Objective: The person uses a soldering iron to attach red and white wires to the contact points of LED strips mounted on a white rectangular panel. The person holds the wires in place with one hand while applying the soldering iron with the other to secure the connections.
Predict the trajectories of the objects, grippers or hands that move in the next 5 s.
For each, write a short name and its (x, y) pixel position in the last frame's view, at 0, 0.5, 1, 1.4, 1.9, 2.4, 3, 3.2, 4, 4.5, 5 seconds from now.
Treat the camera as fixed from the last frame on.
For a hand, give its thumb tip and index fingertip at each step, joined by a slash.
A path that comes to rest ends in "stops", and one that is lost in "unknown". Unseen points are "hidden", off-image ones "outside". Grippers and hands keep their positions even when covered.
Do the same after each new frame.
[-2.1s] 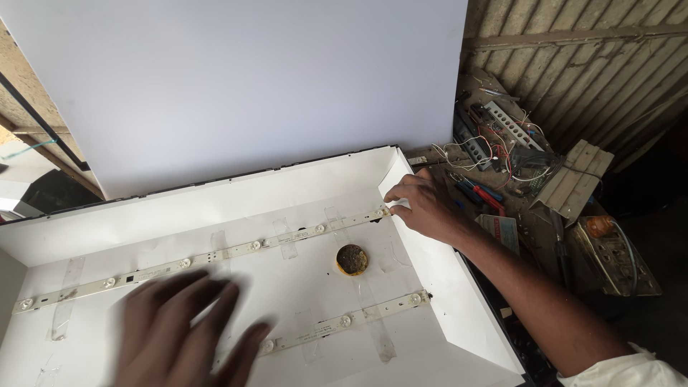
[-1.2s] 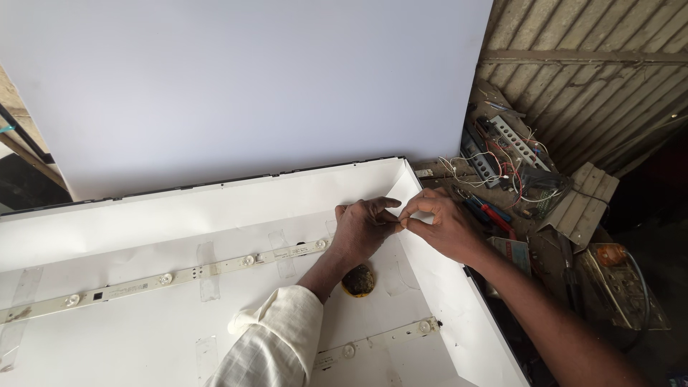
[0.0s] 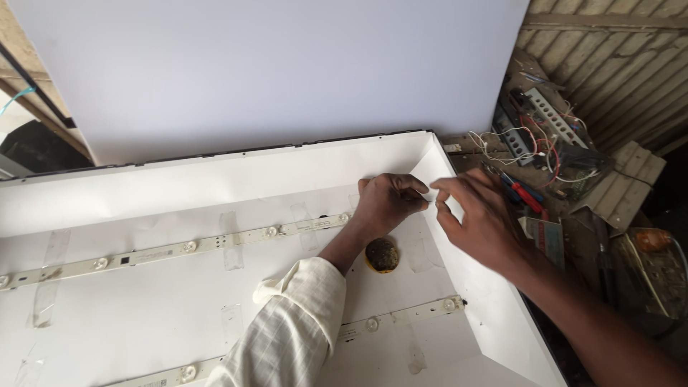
small round yellow flux tin: (382, 255) (383, 254) (467, 207) (455, 207) (450, 212) (449, 210) (440, 212) (438, 213) (442, 205) (567, 204) (583, 232)
left hand: (424, 207)/(423, 195) (422, 206)/(423, 201) (428, 204)/(423, 207) (429, 203)/(428, 204) (428, 203)/(426, 206) (427, 204)/(422, 207) stops
right hand: (440, 209)/(433, 190) (377, 283)/(393, 236) (461, 232)/(466, 190) (451, 229)/(457, 187) (459, 231)/(450, 189) (451, 226)/(450, 193) (441, 230)/(440, 195) (439, 230)/(439, 195) (438, 225)/(441, 189) (549, 228)/(564, 199) (618, 265)/(651, 244)

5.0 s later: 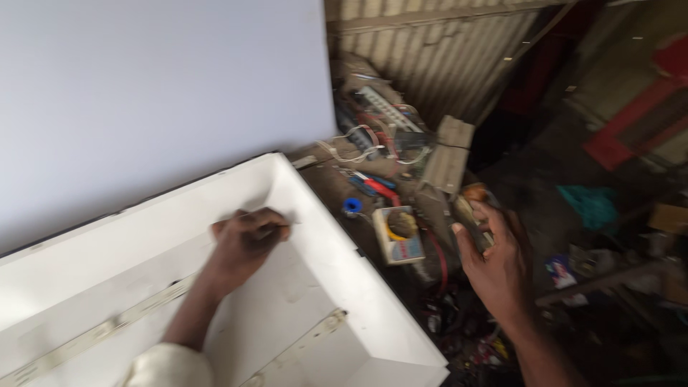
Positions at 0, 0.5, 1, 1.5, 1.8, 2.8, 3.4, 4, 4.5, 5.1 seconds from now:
soldering iron with gray handle: (445, 233) (445, 233) (482, 241) (482, 263) (483, 267) (433, 271) (409, 269) (407, 269) (407, 272) (327, 270)
right hand: (456, 230)/(473, 206) (465, 260)/(480, 243) (504, 254)/(517, 244) (522, 267)/(514, 259) (517, 264)/(501, 265) (469, 282)/(479, 269) (445, 280)/(454, 265) (446, 280)/(455, 265) (449, 277)/(461, 267) (398, 263)/(402, 244)

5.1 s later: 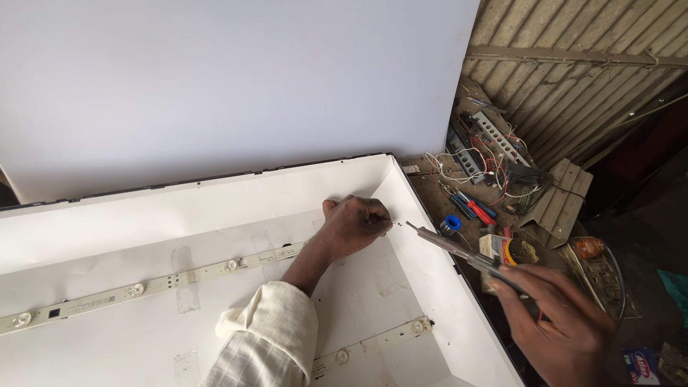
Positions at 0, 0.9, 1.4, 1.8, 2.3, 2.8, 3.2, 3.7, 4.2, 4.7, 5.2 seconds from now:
soldering iron with gray handle: (480, 263) (461, 258) (459, 258) (458, 257) (460, 257) (512, 267) (537, 287) (544, 290) (545, 287) (507, 265) (458, 240)
right hand: (498, 286)/(508, 267) (475, 277)/(481, 258) (473, 281)/(477, 262) (473, 281)/(477, 262) (471, 283)/(477, 262) (528, 295)/(540, 281) (551, 312)/(568, 301) (554, 310)/(571, 303) (557, 308)/(576, 300) (534, 287)/(545, 268) (477, 250)/(484, 230)

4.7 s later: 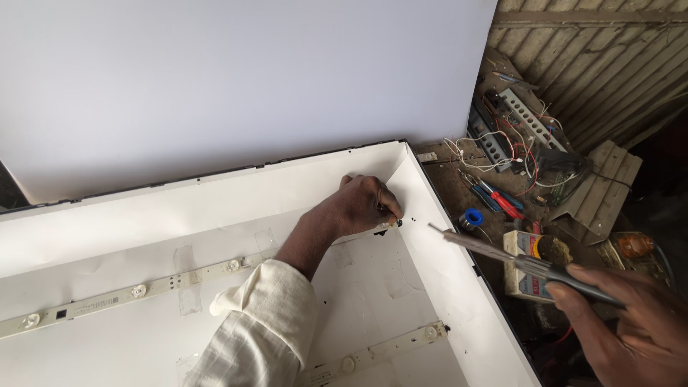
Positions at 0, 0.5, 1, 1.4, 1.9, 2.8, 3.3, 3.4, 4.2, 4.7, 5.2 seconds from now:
soldering iron with gray handle: (532, 266) (469, 240) (461, 235) (456, 235) (447, 228) (451, 234) (449, 236) (450, 237) (613, 314) (608, 311) (627, 316)
left hand: (396, 224)/(397, 226) (397, 223)/(400, 226) (397, 222)/(400, 224) (395, 223)/(400, 226) (395, 223)/(399, 225) (395, 223)/(399, 225) (394, 223)/(397, 225) (394, 224)/(397, 226) (394, 223)/(397, 226) (392, 222)/(393, 226) (388, 221)/(396, 209)
right hand: (563, 292)/(578, 270) (495, 253)/(503, 230) (485, 250)/(492, 228) (480, 251)/(483, 228) (468, 254)/(469, 231) (467, 256)/(471, 231) (462, 255)/(470, 234) (466, 259)/(470, 230) (609, 321)/(627, 299) (614, 315)/(633, 293) (635, 318)/(656, 299)

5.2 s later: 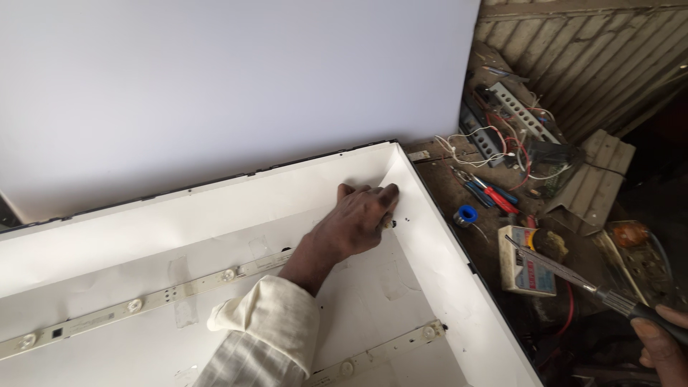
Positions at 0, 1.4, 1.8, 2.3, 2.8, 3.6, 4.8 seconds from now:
soldering iron with gray handle: (616, 302) (582, 259) (593, 255) hidden hidden (672, 327) (672, 327)
thin red and white wires: (477, 146) (477, 146) (477, 146) (477, 146) (458, 134) (495, 140) (453, 172)
left hand: (378, 219)/(385, 208) (370, 229)/(386, 215) (369, 236)/(384, 226) (370, 240)/(394, 217) (353, 331)/(351, 307) (482, 156)/(460, 145) (419, 223)/(423, 222)
right hand: (625, 303)/(644, 284) (583, 285)/(598, 285) (589, 289)/(606, 285) (582, 237)/(596, 218) (475, 131)/(479, 121) (506, 135)/(501, 122) (472, 162)/(472, 140)

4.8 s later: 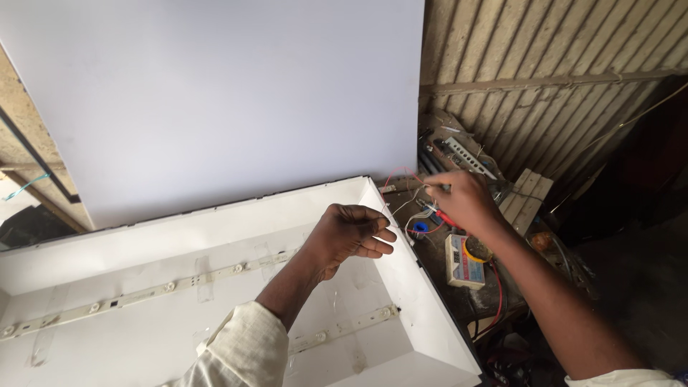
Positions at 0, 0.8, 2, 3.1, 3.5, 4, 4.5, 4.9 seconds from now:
thin red and white wires: (414, 193) (394, 235) (400, 238) (405, 245) (409, 243) (397, 232) (405, 240) (414, 241)
left hand: (382, 224)/(387, 225) (392, 208)/(390, 216) (401, 246)/(402, 238) (403, 245)/(405, 239) (400, 246)/(406, 237) (361, 212)/(365, 208) (378, 231)/(379, 228) (388, 235)/(390, 235)
right hand: (428, 186)/(428, 171) (399, 247)/(396, 241) (409, 241)/(408, 231) (412, 253)/(412, 236) (416, 246)/(426, 235) (416, 290)/(438, 288) (488, 238)/(508, 225) (471, 251)/(496, 240)

